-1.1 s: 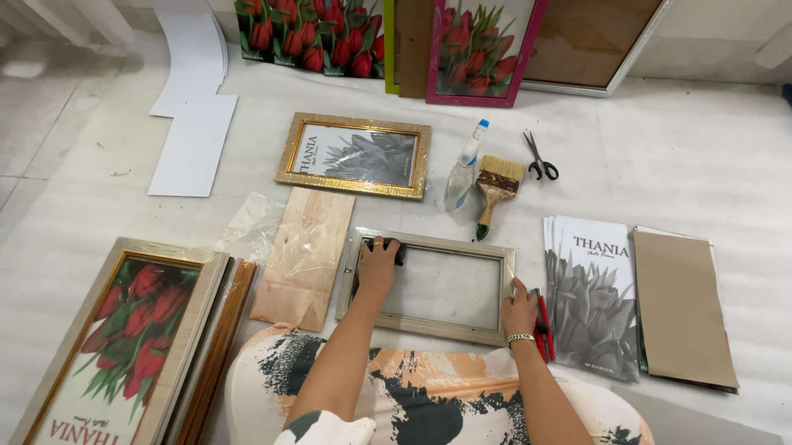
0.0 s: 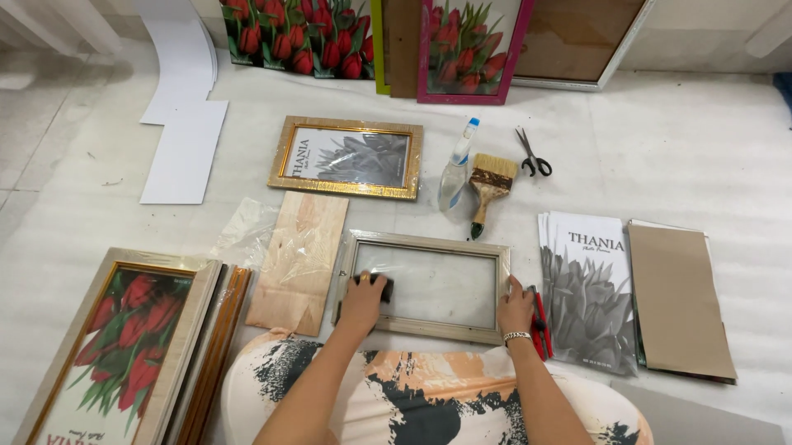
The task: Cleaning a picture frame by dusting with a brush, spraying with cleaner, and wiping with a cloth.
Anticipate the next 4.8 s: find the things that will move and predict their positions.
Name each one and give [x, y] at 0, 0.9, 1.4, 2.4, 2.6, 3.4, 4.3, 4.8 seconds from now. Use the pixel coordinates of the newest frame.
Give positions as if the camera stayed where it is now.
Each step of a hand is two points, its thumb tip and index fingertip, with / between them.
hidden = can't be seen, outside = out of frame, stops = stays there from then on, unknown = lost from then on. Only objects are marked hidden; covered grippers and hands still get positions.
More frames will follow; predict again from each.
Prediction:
dark wiping cloth: [375, 288] [408, 309] [422, 278] [462, 316] [464, 287] [466, 282] [414, 302] [511, 219]
left hand: [369, 299]/[382, 281] [410, 316]/[429, 305] [430, 281]/[443, 269] [463, 323]/[480, 313] [475, 289]/[488, 274] [479, 281]/[490, 269] [425, 299]/[440, 287] [521, 219]/[535, 204]

